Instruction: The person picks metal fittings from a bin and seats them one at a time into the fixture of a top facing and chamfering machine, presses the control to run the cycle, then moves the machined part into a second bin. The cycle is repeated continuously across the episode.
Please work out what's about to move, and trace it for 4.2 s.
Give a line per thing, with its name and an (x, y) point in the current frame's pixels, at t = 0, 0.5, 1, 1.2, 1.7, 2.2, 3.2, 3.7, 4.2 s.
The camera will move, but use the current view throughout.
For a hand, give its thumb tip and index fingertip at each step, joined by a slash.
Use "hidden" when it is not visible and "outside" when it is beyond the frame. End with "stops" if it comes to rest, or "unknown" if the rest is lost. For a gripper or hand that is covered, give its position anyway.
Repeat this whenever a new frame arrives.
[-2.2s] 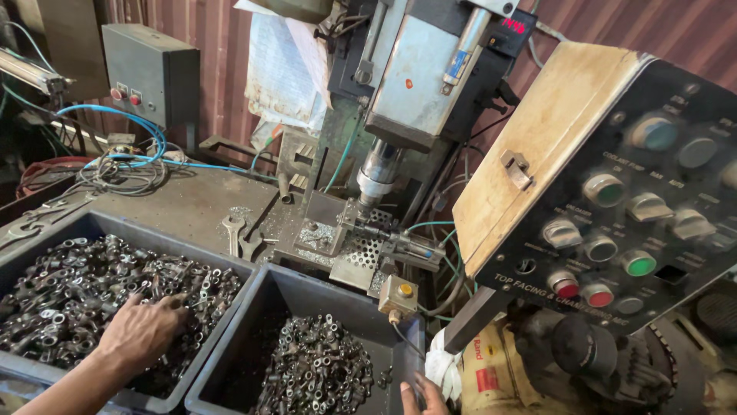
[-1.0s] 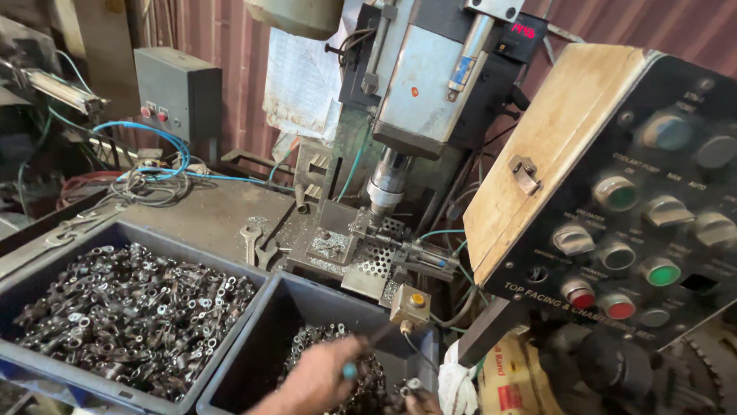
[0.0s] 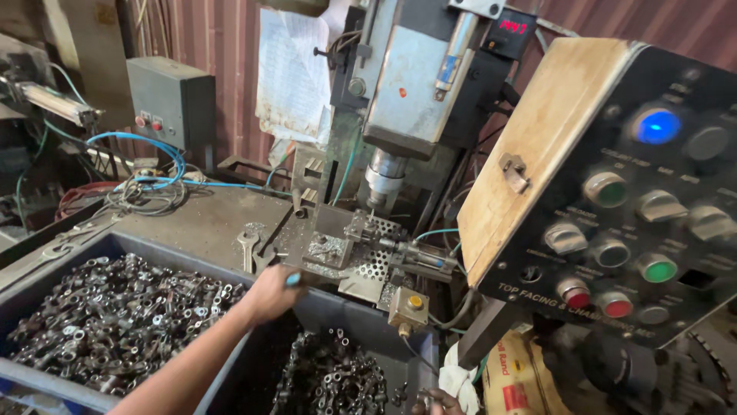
blue-handled pick tool: (299, 279) (292, 328) (292, 333) (289, 334) (287, 332) (285, 320) (235, 321) (206, 321) (351, 390)
dark metal fitting: (425, 400) (395, 368) (390, 262) (389, 262) hidden hidden hidden hidden hidden
dark metal fitting: hidden hidden hidden hidden hidden hidden hidden (211, 340) (375, 412)
left hand: (303, 291)/(303, 284) (291, 335)/(294, 323) (291, 339)/(297, 324) (289, 338)/(295, 328) (288, 341)/(292, 326) (289, 325)/(290, 314) (184, 347)/(181, 352) (210, 339)/(211, 327) (365, 409)/(363, 395)
right hand: (427, 384)/(422, 363) (404, 367)/(401, 354) (396, 260)/(397, 260) (395, 256)/(398, 257) (407, 309)/(419, 292) (415, 362)/(435, 336) (413, 399)/(431, 379) (406, 392)/(424, 371) (358, 402)/(351, 384)

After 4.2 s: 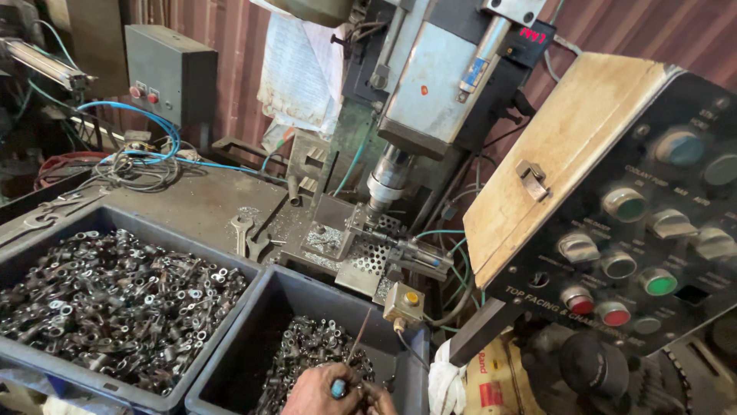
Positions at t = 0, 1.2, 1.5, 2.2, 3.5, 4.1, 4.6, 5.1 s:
blue-handled pick tool: (344, 373) (275, 327) (339, 246) (372, 230) (293, 312) (291, 307) (288, 297) (207, 306)
dark metal fitting: (364, 395) (434, 392) (416, 390) (411, 388) (387, 250) hidden hidden hidden
left hand: (357, 392)/(355, 379) (273, 335)/(280, 320) (333, 251)/(331, 246) (353, 237)/(353, 233) (288, 319)/(296, 301) (286, 313)/(293, 297) (293, 302)/(291, 290) (205, 311)/(209, 301)
right hand: (346, 386)/(340, 369) (411, 375)/(407, 369) (408, 373)/(402, 373) (409, 382)/(402, 380) (395, 244)/(397, 244) (411, 304)/(424, 285) (409, 352)/(433, 328) (409, 370)/(432, 353)

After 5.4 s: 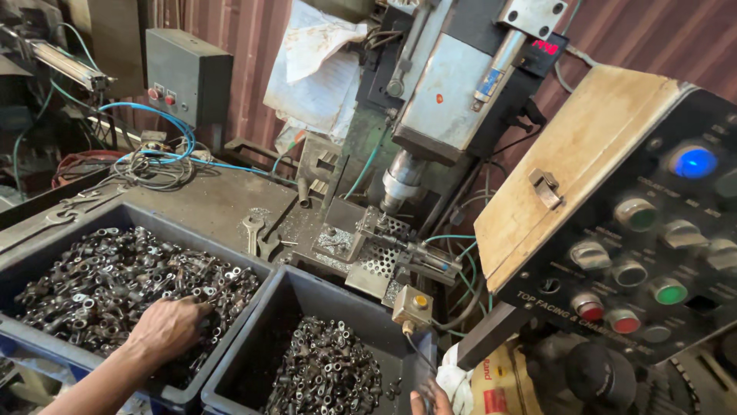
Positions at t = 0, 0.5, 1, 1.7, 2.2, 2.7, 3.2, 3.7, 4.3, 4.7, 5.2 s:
blue-handled pick tool: (215, 311) (209, 319) (198, 321) (202, 317) (219, 312) (188, 289) (363, 389) (374, 245) (300, 279) (298, 315) (300, 313)
dark metal fitting: hidden hidden hidden hidden hidden hidden (388, 392) (421, 389) (420, 395) (390, 330) (396, 261)
left hand: (199, 332)/(202, 316) (204, 321)/(203, 318) (204, 325)/(198, 322) (212, 318)/(205, 318) (225, 313)/(217, 309) (207, 297)/(201, 292) (361, 393)/(369, 386) (361, 240)/(354, 245) (307, 288)/(305, 282) (295, 319)/(299, 306) (299, 319)/(302, 306)
right hand: (412, 379)/(431, 362) (410, 379)/(429, 361) (394, 380)/(410, 359) (368, 385)/(381, 365) (368, 386)/(380, 365) (366, 384)/(379, 364) (389, 382)/(379, 366) (417, 380)/(437, 372) (424, 381)/(429, 376) (400, 334)/(398, 332) (402, 263)/(400, 262)

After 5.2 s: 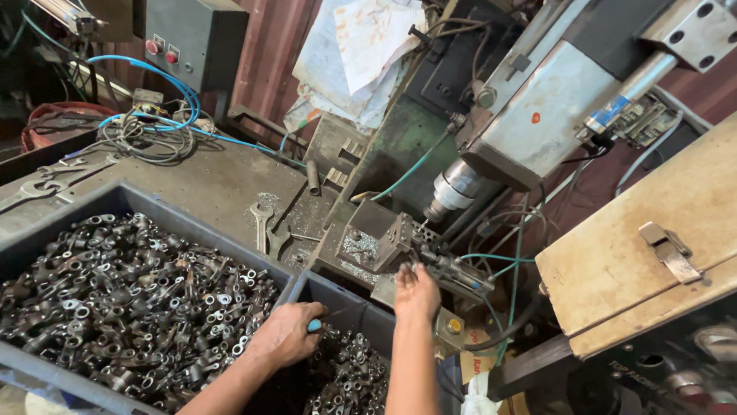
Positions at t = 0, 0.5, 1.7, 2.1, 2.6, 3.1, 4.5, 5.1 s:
blue-handled pick tool: (319, 323) (321, 322) (313, 303) (255, 307) (222, 323) (188, 340) (183, 334) (385, 372)
left hand: (319, 330)/(321, 314) (323, 329)/(323, 314) (320, 309)/(317, 294) (267, 308)/(272, 288) (182, 329)/(184, 319) (201, 344)/(189, 335) (212, 353)/(204, 335) (395, 381)/(392, 359)
right hand: (419, 267)/(416, 266) (422, 266)/(425, 265) (444, 383)/(462, 363) (430, 398)/(445, 388) (462, 409)/(468, 402) (438, 408)/(451, 404) (393, 414)/(400, 391) (394, 398)/(392, 380)

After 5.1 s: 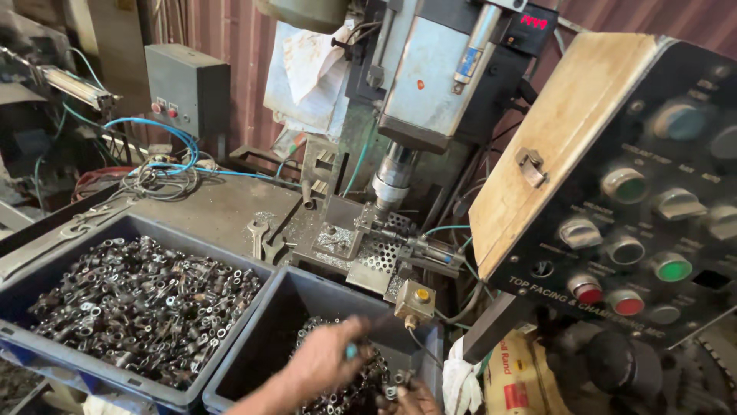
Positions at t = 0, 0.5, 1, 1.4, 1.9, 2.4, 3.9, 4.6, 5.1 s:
blue-handled pick tool: (358, 344) (374, 231) (290, 265) (300, 319) (304, 318) (303, 313) (182, 281) (180, 294) (301, 339)
dark metal fitting: (398, 384) (435, 386) (436, 385) (415, 339) (403, 254) hidden hidden hidden hidden
left hand: (367, 350)/(365, 332) (359, 231)/(354, 235) (304, 275)/(302, 271) (297, 330)/(299, 314) (303, 323)/(305, 312) (304, 316)/(304, 306) (177, 298)/(186, 281) (185, 302)/(185, 295) (329, 348)/(330, 349)
right hand: (398, 385)/(395, 368) (436, 375)/(436, 366) (437, 376)/(431, 371) (426, 340)/(426, 332) (409, 249)/(413, 252) (391, 270)/(404, 257) (426, 365)/(444, 347) (425, 367)/(439, 347) (365, 376)/(378, 340)

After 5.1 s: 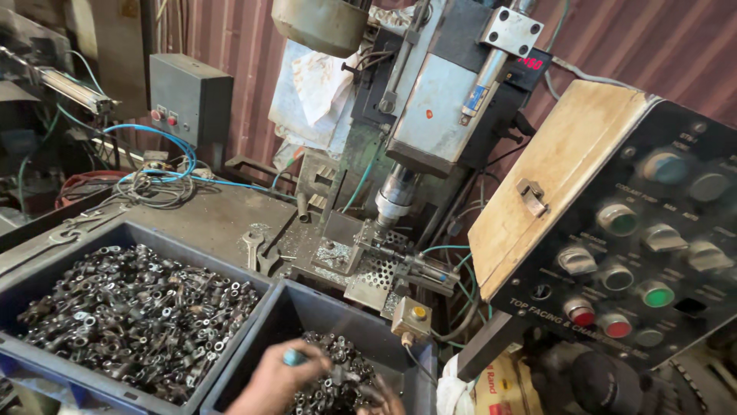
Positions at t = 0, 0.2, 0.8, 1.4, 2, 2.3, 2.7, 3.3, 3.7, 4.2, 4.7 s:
blue-handled pick tool: (297, 355) (328, 385) (323, 341) (376, 251) (381, 253) (353, 237) (295, 323) (302, 327) (303, 325) (300, 318) (276, 301)
dark metal fitting: (343, 376) (368, 401) (426, 410) (430, 404) (427, 401) (429, 401) (431, 391) (398, 270) hidden hidden hidden
left hand: (325, 365)/(325, 366) (358, 394)/(353, 394) (336, 357)/(331, 344) (358, 250)/(356, 250) (365, 249)/(360, 253) (352, 252)/(353, 248) (297, 328)/(300, 314) (303, 332)/(309, 319) (304, 332)/(309, 318) (300, 325)/(305, 309) (288, 309)/(288, 296)
right hand: (357, 394)/(370, 358) (360, 396)/(368, 370) (427, 387)/(425, 377) (427, 390)/(427, 383) (422, 397)/(419, 392) (424, 394)/(423, 387) (424, 383)/(419, 374) (403, 266)/(405, 268) (393, 268)/(397, 262) (416, 330)/(427, 310) (417, 388)/(434, 371)

